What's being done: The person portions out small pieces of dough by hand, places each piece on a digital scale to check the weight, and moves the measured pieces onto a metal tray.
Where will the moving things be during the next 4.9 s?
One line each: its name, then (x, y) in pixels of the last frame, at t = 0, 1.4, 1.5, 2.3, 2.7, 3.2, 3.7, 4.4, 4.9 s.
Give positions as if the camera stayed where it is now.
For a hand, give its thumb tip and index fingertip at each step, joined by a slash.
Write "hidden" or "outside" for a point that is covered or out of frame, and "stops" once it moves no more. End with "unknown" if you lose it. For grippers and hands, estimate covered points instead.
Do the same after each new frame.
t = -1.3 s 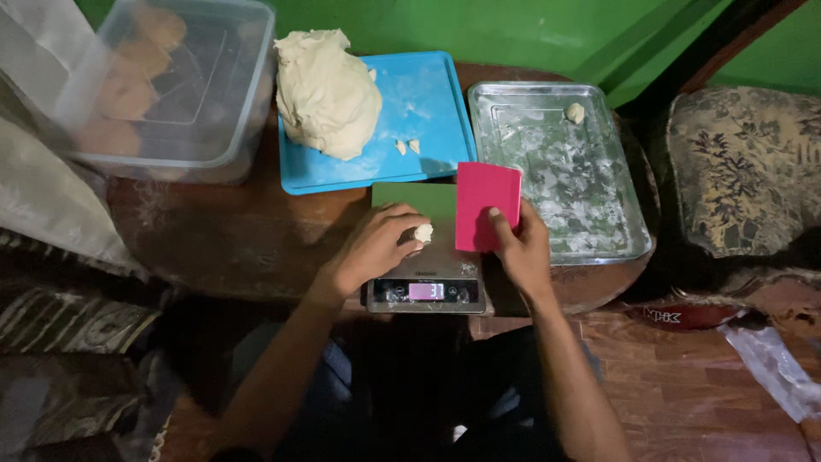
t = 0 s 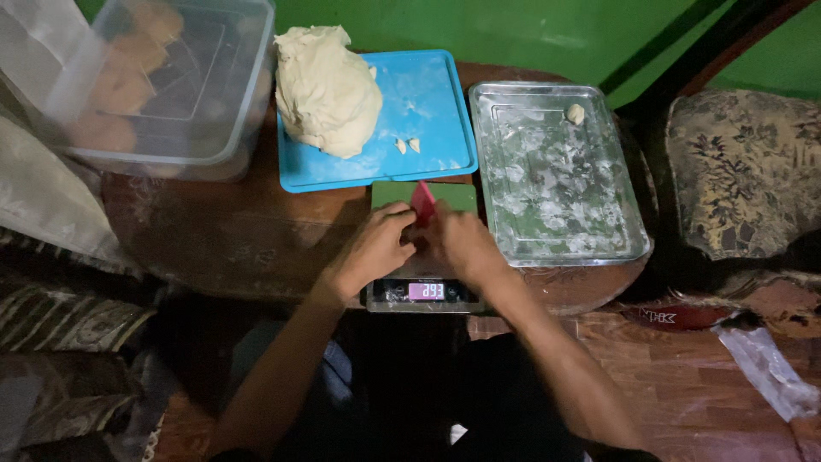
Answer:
pink dough scraper: (423, 203) (532, 190) (534, 190) (521, 193) (563, 201) (612, 212) (677, 225) (545, 198) (509, 197)
small dough piece: hidden (421, 233) (421, 233) (422, 236) (437, 178) (524, 129) (579, 149) stops
left hand: (414, 244)/(419, 229) (429, 182)/(432, 180) (426, 215)/(430, 206) (423, 250)/(427, 232) (435, 162)/(445, 175) (536, 140)/(530, 100) (577, 108)/(587, 102) (356, 113)/(343, 85) (311, 106)/(308, 115)
right hand: (437, 246)/(437, 214) (546, 194)/(540, 197) (547, 194)/(540, 197) (532, 193)/(529, 203) (578, 206)/(573, 216) (623, 221)/(618, 225) (689, 240)/(682, 241) (554, 212)/(551, 209) (512, 212)/(513, 200)

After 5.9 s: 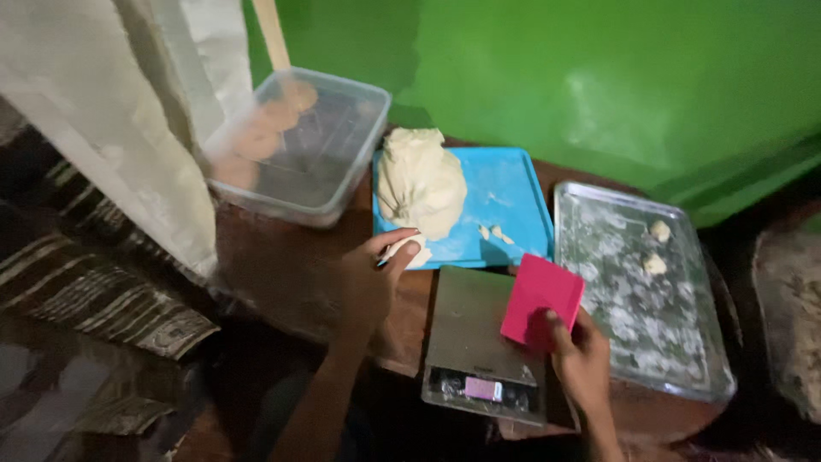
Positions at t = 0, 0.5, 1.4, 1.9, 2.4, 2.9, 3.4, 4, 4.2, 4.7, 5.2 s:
pink dough scraper: (541, 303) (574, 307) (554, 333) (564, 322) (548, 324) (544, 310) (564, 340) (543, 316) (557, 320) (644, 324) (640, 323)
small dough piece: (408, 250) (513, 318) (522, 332) (522, 332) (522, 332) (522, 332) (522, 332) (522, 332) (522, 332) (504, 315) (497, 314)
digital kitchen scale: (488, 344) (488, 344) (493, 342) (492, 341) (492, 341) (492, 341) (492, 341) (487, 325) stops
left hand: (416, 243)/(419, 232) (500, 327)/(505, 306) (468, 330)/(448, 298) (408, 280)/(398, 252) (375, 250)/(364, 247) (383, 234)/(372, 230) (443, 315)/(433, 302) (445, 294)/(437, 278) (468, 297)/(460, 268) (492, 325)/(500, 296) (458, 278)/(456, 253)
right hand: (555, 315)/(550, 309) (582, 321)/(578, 313) (560, 331)/(550, 332) (577, 328)/(567, 321) (554, 326)/(548, 316) (553, 313)/(548, 311) (570, 330)/(574, 322) (549, 317)/(542, 312) (564, 319)/(556, 312) (670, 346)/(657, 333) (664, 345)/(655, 339)

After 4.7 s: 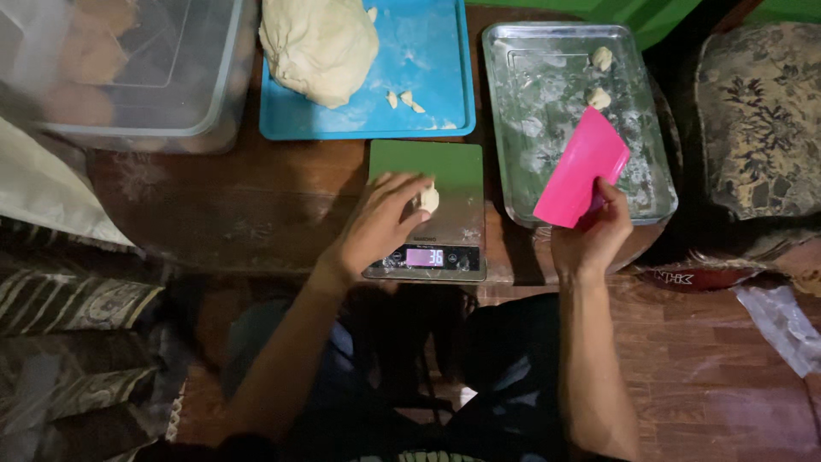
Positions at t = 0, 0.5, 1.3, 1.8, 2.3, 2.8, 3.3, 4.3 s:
pink dough scraper: (581, 168) (577, 168) (442, 176) (415, 169) (519, 149) (592, 149) (585, 153) (446, 191)
left hand: (426, 210)/(430, 177) (372, 169)/(362, 140) (428, 216)/(420, 191) (420, 222)/(416, 204) (383, 169)/(382, 171) (416, 165)/(410, 140) (422, 116)/(432, 120) (425, 218)/(424, 197)
right hand: (607, 184)/(594, 174) (602, 184)/(593, 180) (451, 196)/(458, 196) (432, 200)/(428, 187) (530, 146)/(526, 145) (606, 157)/(597, 164) (603, 163)/(595, 172) (449, 196)/(459, 201)

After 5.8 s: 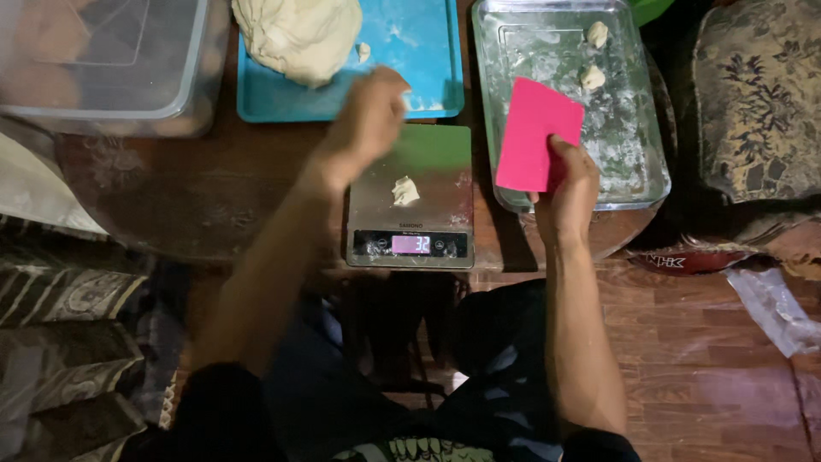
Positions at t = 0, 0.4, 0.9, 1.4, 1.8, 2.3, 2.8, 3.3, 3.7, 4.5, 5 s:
pink dough scraper: (539, 136) (536, 134) (522, 135) (517, 135) (517, 134) (466, 158) (428, 154) (407, 154) (433, 153) (472, 170) (468, 166)
tiny dough scrap: (374, 77) (374, 77) (374, 77) (384, 88) (392, 96) (397, 173) (390, 163) (384, 153) (378, 143) (367, 108) (362, 88)
left hand: (399, 109)/(414, 92) (368, 37)/(392, 21) (395, 169)/(402, 154) (389, 83)/(383, 80) (380, 93)/(398, 93) (393, 172)/(399, 175) (415, 168)/(412, 158) (393, 172)/(389, 159) (377, 144)/(380, 133) (398, 67)/(381, 75) (381, 55)/(362, 69)
right hand: (549, 140)/(551, 161) (547, 137)/(546, 150) (534, 138)/(533, 149) (529, 137)/(525, 136) (530, 136)/(526, 142) (473, 154)/(471, 163) (432, 171)/(442, 174) (413, 183)/(423, 183) (441, 169)/(442, 161) (481, 164)/(486, 181) (478, 161)/(481, 175)

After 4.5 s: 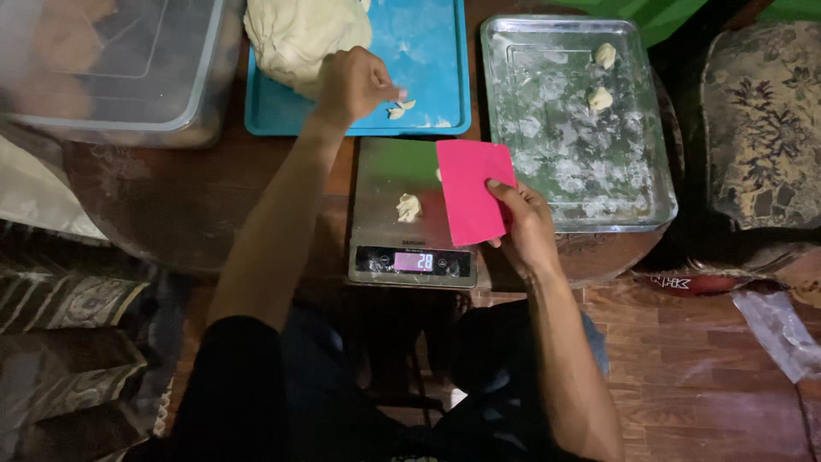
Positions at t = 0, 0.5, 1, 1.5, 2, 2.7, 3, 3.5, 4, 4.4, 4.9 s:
pink dough scraper: (477, 191) (474, 187) (470, 190) (504, 171) (532, 161) (526, 164) stops
tiny dough scrap: (374, 127) (369, 107) (369, 107) (369, 107) (369, 107) (369, 107) (369, 107) (369, 107) (369, 107) (371, 102) hidden
left hand: (407, 85)/(389, 92) (390, 73)/(370, 86) (426, 179)/(434, 168) (403, 200)/(418, 189) (292, 133)/(307, 131) (414, 214)/(425, 207) (373, 171)/(365, 117) (279, 130)/(290, 102) (290, 129)/(300, 104) (377, 92)/(372, 73) (399, 138)/(400, 126)
right hand: (487, 186)/(491, 203) (484, 183)/(487, 197) (487, 182)/(481, 183) (514, 189)/(524, 170) (547, 177)/(558, 168) stops

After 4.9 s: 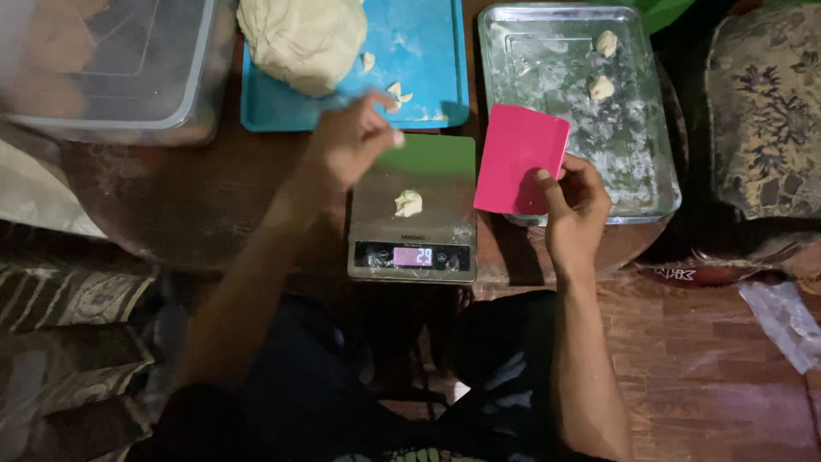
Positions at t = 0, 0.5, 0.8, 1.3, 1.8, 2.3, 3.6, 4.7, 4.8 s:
pink dough scraper: (522, 160) (521, 162) (522, 161) (523, 162) (437, 191) (411, 181) (527, 164) (517, 168) (517, 168)
tiny dough scrap: hidden hidden hidden hidden hidden hidden (435, 153) (373, 53) (373, 53)
left hand: (395, 131)/(397, 119) (389, 191)/(389, 129) (282, 136)/(298, 100) (267, 136)/(285, 98) (409, 213)/(416, 200) (408, 215)/(412, 210) (419, 154)/(436, 148) (357, 147)/(369, 140) (364, 149)/(373, 142)
right hand: (543, 173)/(553, 163) (540, 176)/(551, 161) (545, 174)/(552, 168) (546, 174)/(550, 166) (446, 200)/(448, 178) (429, 216)/(425, 194) (552, 172)/(541, 172) (544, 172)/(532, 164) (544, 172)/(532, 164)

